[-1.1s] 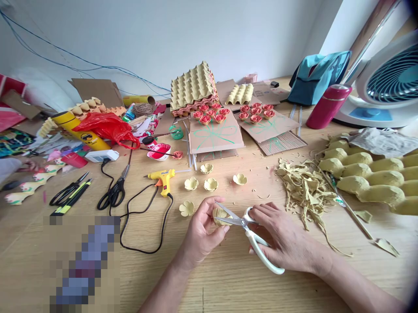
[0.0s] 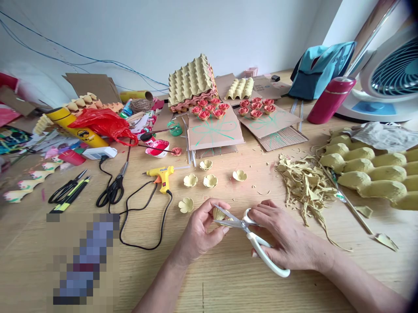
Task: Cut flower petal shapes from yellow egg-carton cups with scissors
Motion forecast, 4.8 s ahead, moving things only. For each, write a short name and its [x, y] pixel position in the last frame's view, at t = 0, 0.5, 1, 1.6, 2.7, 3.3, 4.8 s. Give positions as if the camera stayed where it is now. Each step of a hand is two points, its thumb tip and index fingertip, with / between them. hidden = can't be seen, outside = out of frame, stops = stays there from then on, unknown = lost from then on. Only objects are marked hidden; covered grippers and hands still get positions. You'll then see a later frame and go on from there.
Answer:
white-handled scissors: [251, 232] [251, 234] [251, 235] [256, 217] [261, 214] [250, 226] [249, 224]
yellow egg-carton cup: [219, 214] [219, 214] [219, 213] [224, 214] [227, 214] [221, 208] [221, 204]
left hand: [228, 228]/[228, 212] [231, 226]/[226, 208] [226, 225]/[222, 203] [228, 224]/[223, 203] [229, 215]/[229, 200] [223, 208]/[219, 208] [219, 206]/[217, 209]
right hand: [246, 251]/[257, 238] [248, 253]/[259, 242] [248, 251]/[261, 246] [246, 230]/[255, 230] [255, 216]/[255, 234] [249, 232]/[261, 237] [250, 232]/[259, 233]

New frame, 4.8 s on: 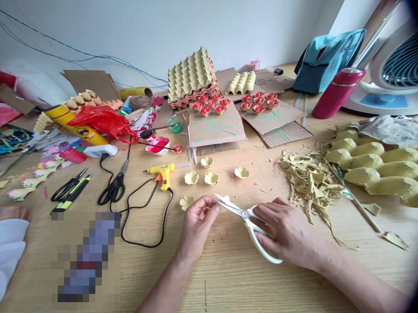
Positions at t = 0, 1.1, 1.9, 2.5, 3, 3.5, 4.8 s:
white-handled scissors: [251, 222] [251, 224] [252, 227] [253, 231] [253, 229] [258, 208] [253, 225]
yellow egg-carton cup: [223, 202] [234, 213] [236, 214] [234, 214] [228, 214] [234, 224] [226, 212]
left hand: [222, 204]/[219, 207] [232, 213]/[233, 213] [233, 215]/[236, 218] [230, 216]/[229, 222] [225, 214]/[223, 220] [235, 220]/[234, 216] [231, 214]/[228, 208]
right hand: [253, 230]/[263, 231] [251, 234]/[256, 223] [252, 239]/[261, 233] [252, 242]/[262, 238] [251, 236]/[263, 240] [252, 226]/[257, 225] [252, 235]/[262, 232]

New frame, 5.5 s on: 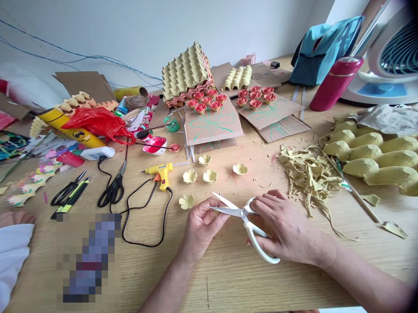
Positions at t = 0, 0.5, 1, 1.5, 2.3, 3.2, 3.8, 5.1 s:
white-handled scissors: [250, 221] [252, 225] [253, 226] [258, 209] [261, 198] [248, 220] [249, 222] [251, 225]
yellow egg-carton cup: [223, 209] [224, 211] [224, 212] [228, 215] [239, 213] [220, 202] stops
left hand: [231, 212]/[229, 212] [233, 214]/[231, 215] [231, 216]/[229, 218] [236, 220]/[230, 214] [245, 225]/[238, 198] [226, 210]/[217, 192] [231, 213]/[221, 196] [227, 212]/[218, 194]
right hand: [252, 233]/[257, 224] [250, 236]/[258, 228] [250, 238]/[261, 233] [251, 220]/[259, 221] [247, 221]/[249, 210] [247, 229]/[255, 224] [245, 234]/[254, 225] [248, 235]/[260, 233]

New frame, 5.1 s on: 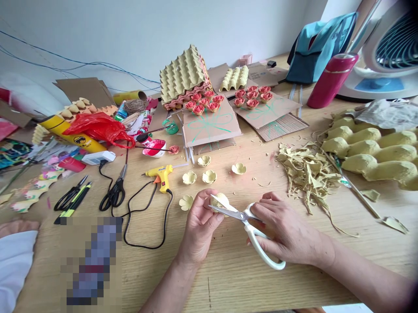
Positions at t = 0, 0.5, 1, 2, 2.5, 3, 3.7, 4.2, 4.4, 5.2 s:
white-handled scissors: [251, 224] [252, 218] [255, 208] [263, 208] [253, 220] [250, 217] [247, 218] [248, 223] [249, 224] [252, 224]
yellow egg-carton cup: [220, 203] [223, 205] [237, 220] [230, 211] [222, 204] [222, 202] [230, 206] [230, 208] [231, 209] [223, 209]
left hand: [226, 212]/[216, 194] [228, 213]/[219, 194] [239, 222]/[237, 205] [228, 210]/[230, 199] [223, 203]/[219, 199] [220, 203]/[214, 200] [228, 208]/[220, 203] [227, 209]/[219, 201] [227, 209]/[219, 201] [223, 209]/[209, 187]
right hand: [248, 234]/[259, 232] [246, 224]/[259, 227] [245, 230]/[250, 221] [258, 206]/[259, 227] [251, 223]/[261, 224] [251, 223]/[258, 221] [247, 226]/[254, 221] [247, 230]/[257, 230] stops

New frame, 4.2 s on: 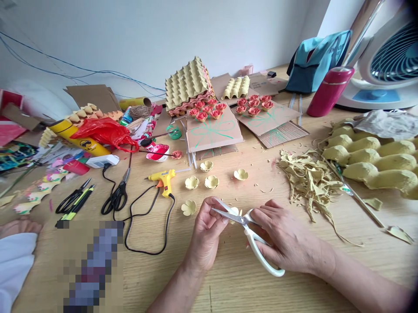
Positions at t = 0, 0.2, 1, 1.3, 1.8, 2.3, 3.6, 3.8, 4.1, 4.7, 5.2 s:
white-handled scissors: [251, 230] [251, 231] [255, 231] [254, 231] [253, 230] [253, 230] [254, 232] [254, 234] [262, 231] [259, 203] [259, 201]
yellow egg-carton cup: [233, 214] [234, 214] [226, 215] [226, 215] [226, 217] [226, 218] [230, 218] [229, 218] [230, 222] [241, 233] [243, 230]
left hand: [230, 215]/[222, 207] [230, 215]/[222, 207] [226, 215]/[212, 192] [228, 214]/[213, 192] [229, 215]/[214, 192] [229, 216]/[215, 193] [230, 216]/[216, 193] [228, 216]/[215, 192] [229, 220]/[228, 201] [247, 235]/[239, 211] [252, 243]/[244, 207]
right hand: [249, 237]/[260, 237] [248, 240]/[261, 240] [249, 237]/[262, 240] [249, 238]/[262, 239] [252, 243]/[261, 238] [253, 244]/[261, 238] [252, 244]/[263, 241] [251, 241]/[264, 243] [252, 240]/[265, 250] [250, 228]/[252, 220] [249, 229]/[250, 216]

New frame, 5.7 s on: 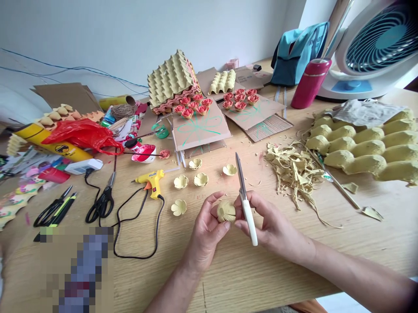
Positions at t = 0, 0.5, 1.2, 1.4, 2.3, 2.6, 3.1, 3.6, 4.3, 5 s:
white-handled scissors: [246, 201] [238, 220] [238, 222] [238, 222] [239, 222] [238, 224] [239, 226] [239, 224] [244, 193] [249, 219]
yellow egg-carton cup: [226, 211] [203, 202] [204, 205] [205, 206] [207, 207] [208, 205] [209, 204] [207, 205] [223, 213] [213, 211]
left hand: [232, 220]/[221, 194] [209, 211]/[199, 190] [213, 214]/[203, 192] [216, 215]/[205, 194] [219, 216]/[207, 196] [219, 216]/[207, 194] [218, 216]/[206, 193] [213, 214]/[201, 192] [233, 222]/[222, 200] [213, 214]/[212, 196]
right hand: [234, 222]/[243, 217] [239, 231]/[245, 226] [236, 231]/[243, 224] [236, 232]/[242, 225] [235, 238]/[243, 227] [236, 239]/[245, 229] [239, 237]/[249, 232] [238, 232]/[250, 234] [236, 221]/[235, 207] [244, 213]/[244, 238]

